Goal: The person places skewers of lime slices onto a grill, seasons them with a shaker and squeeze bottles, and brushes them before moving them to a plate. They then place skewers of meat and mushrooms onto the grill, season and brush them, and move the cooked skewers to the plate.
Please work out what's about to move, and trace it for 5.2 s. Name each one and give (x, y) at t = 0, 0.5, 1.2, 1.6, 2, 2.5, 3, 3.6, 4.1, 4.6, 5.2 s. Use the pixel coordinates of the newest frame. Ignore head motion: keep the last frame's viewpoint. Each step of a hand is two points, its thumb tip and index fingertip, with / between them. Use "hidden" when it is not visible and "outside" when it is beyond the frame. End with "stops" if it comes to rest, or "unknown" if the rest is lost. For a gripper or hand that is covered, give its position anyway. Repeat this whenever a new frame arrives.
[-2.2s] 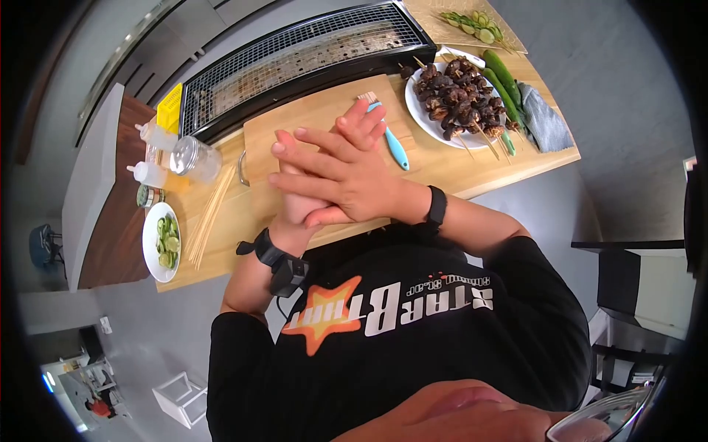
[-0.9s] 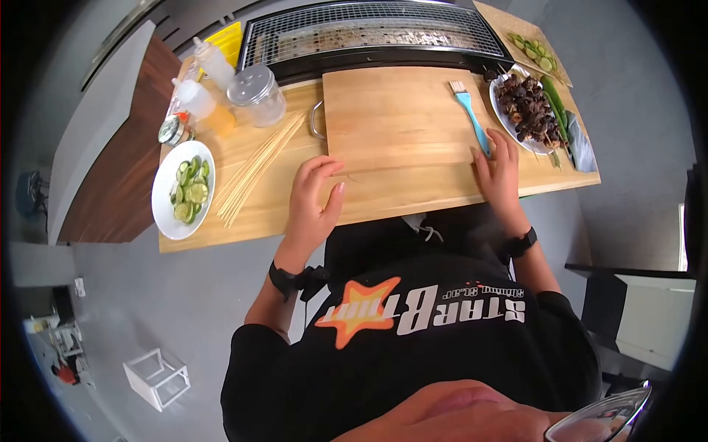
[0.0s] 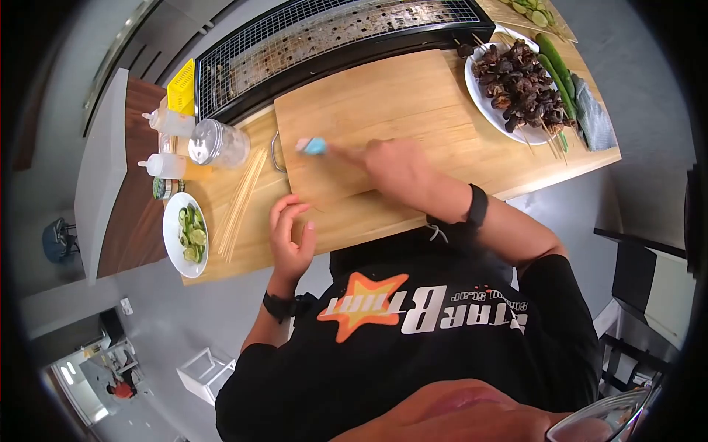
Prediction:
light blue basting brush: (330, 151) (426, 73) (381, 242) (330, 222) (449, 202) (498, 181) (470, 230) (500, 171) (509, 156) (500, 157) (500, 157)
dark meat and mushroom skewer: hidden hidden hidden hidden hidden hidden hidden hidden (533, 99) (528, 94) (432, 44)
left hand: (308, 224)/(307, 207) (308, 224)/(306, 209) (284, 218)/(282, 207) (286, 219)/(283, 209) (301, 219)/(301, 210) (320, 216)/(318, 212) (354, 229)/(354, 227) (454, 244)/(464, 238) (467, 228)/(472, 223) (448, 203)/(450, 196) (445, 212)/(453, 204)
right hand: (373, 167)/(334, 139) (453, 102)/(436, 74) (413, 239)/(396, 229) (360, 234)/(339, 228) (476, 219)/(463, 205) (514, 203)/(511, 187) (496, 238)/(488, 226) (531, 198)/(519, 187) (519, 187)/(526, 168) (555, 147)/(558, 139) (474, 97)/(467, 103)

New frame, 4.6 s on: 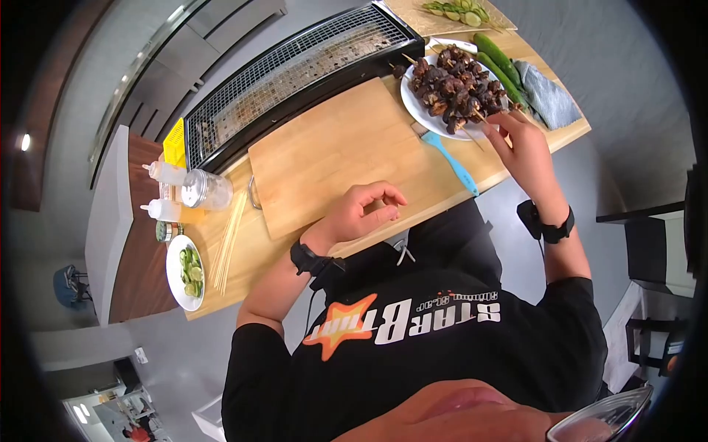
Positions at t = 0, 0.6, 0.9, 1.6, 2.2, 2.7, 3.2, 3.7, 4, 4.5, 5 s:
dark meat and mushroom skewer: (454, 91) (351, 74) (290, 67) (307, 59) (307, 59) (307, 59) (307, 57) (455, 39) (474, 82) stops
left hand: (394, 211)/(398, 205) (390, 219)/(398, 210) (381, 213)/(393, 206) (376, 204)/(391, 200) (369, 195)/(386, 192) (364, 192)/(382, 190) (364, 192)/(383, 190) (368, 193)/(386, 191) (368, 193)/(385, 191) (366, 189)/(382, 188) (363, 187)/(380, 185)
right hand: (490, 131)/(494, 123) (390, 108)/(389, 116) (313, 89)/(315, 96) (424, 83)/(442, 100) (467, 148)/(473, 136) (356, 109)/(355, 108) (327, 85)/(324, 93) (506, 101)/(501, 98) (515, 119)/(514, 118) (508, 43)/(510, 39) (489, 22)/(497, 23)

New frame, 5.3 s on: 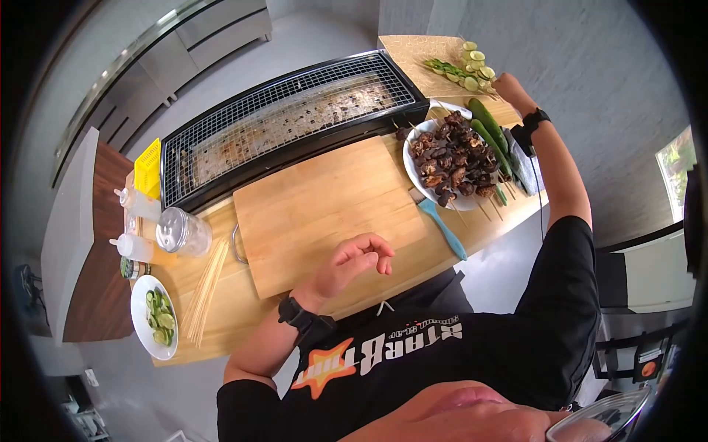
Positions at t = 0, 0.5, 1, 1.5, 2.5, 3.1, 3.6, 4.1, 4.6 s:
lime slice skewer: (475, 61) (334, 67) (223, 138) (222, 146) (219, 146) (224, 140) (224, 143) stops
lime slice skewer: (479, 59) (343, 50) (235, 112) (235, 121) (249, 124) stops
left hand: (375, 258)/(390, 256) (336, 212)/(358, 216) (246, 175)/(265, 183) (250, 177)/(261, 188) (232, 179)/(245, 185) (237, 178)/(246, 181) stops
right hand: (493, 83)/(497, 86) (371, 104)/(383, 119) (242, 157)/(250, 166) (252, 158)/(256, 165) (333, 118)/(340, 121) (490, 94)/(492, 93) (484, 76)/(486, 77) (472, 90)/(477, 99) (466, 100)/(475, 110)

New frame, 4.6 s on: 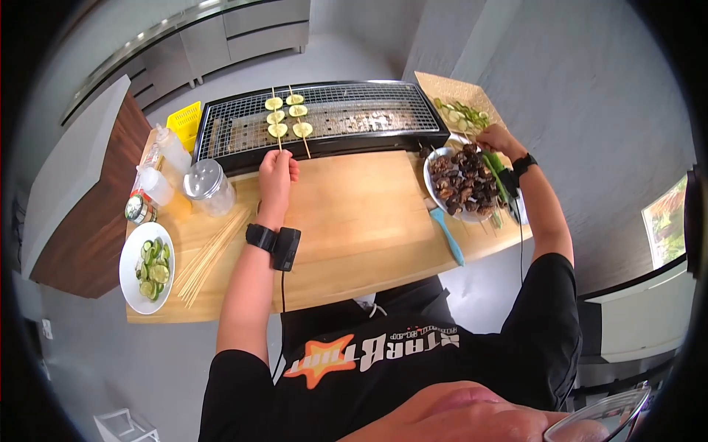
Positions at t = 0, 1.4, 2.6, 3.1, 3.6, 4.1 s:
lime slice skewer: (454, 116) (312, 114) stops
lime slice skewer: (460, 115) (324, 109) (339, 105) stops
right hand: (478, 136)/(484, 146) (327, 144)/(334, 154) (347, 138)/(351, 162) (325, 148)/(319, 157) (379, 140)/(378, 151) (494, 136)/(498, 136)

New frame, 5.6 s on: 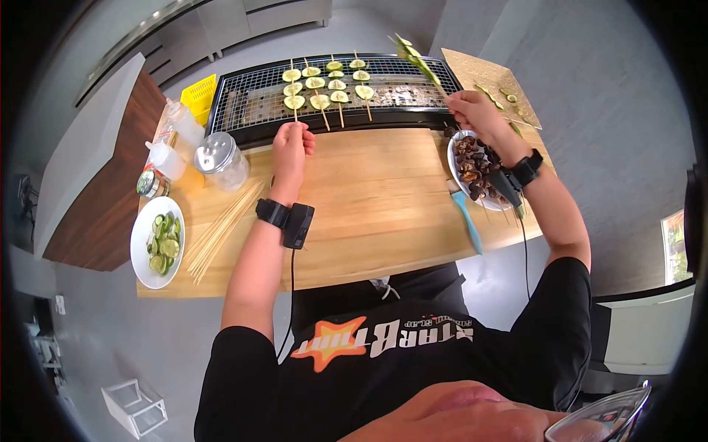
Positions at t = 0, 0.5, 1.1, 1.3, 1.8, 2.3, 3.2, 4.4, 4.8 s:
lime slice skewer: (416, 61) (384, 81) stops
lime slice skewer: (417, 56) (387, 78) (408, 81) stops
lime slice skewer: (489, 97) (489, 97) (489, 97) (489, 97) (489, 97) (496, 86) (424, 80) stops
lime slice skewer: (513, 103) (513, 103) (513, 103) (513, 103) (513, 103) (513, 103) (513, 103) (503, 77) (363, 37)
right hand: (447, 100)/(450, 108) (396, 113)/(403, 124) (416, 111)/(424, 127) (420, 112)/(424, 127) (514, 112)/(518, 101) (517, 115)/(518, 116) (438, 120)/(439, 115) (526, 111)/(529, 116) (413, 110)/(405, 107)

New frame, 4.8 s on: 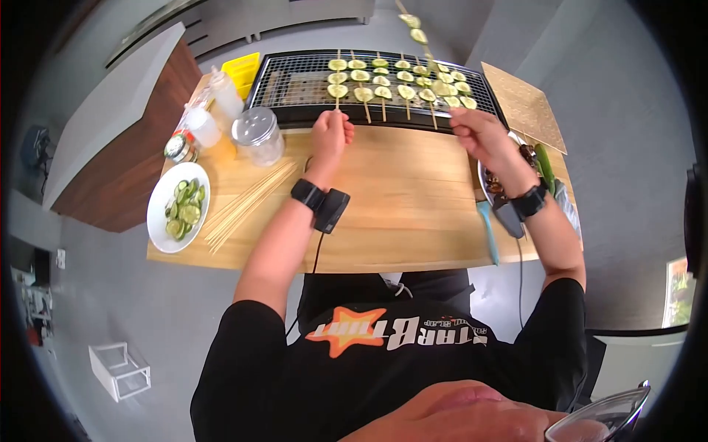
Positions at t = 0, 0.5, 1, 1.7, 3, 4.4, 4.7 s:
lime slice skewer: (420, 40) (306, 84) (293, 91) (307, 86) (341, 82) stops
left hand: (337, 110)/(346, 119) (297, 109)/(331, 118) (289, 114)/(317, 117) (299, 108)/(311, 118) (368, 74)/(387, 45) (259, 130)/(202, 119) (221, 120)/(192, 115)
right hand: (457, 116)/(449, 113) (322, 105)/(319, 115) (342, 141)/(336, 144) (442, 223)/(439, 223) (447, 227)/(445, 228) stops

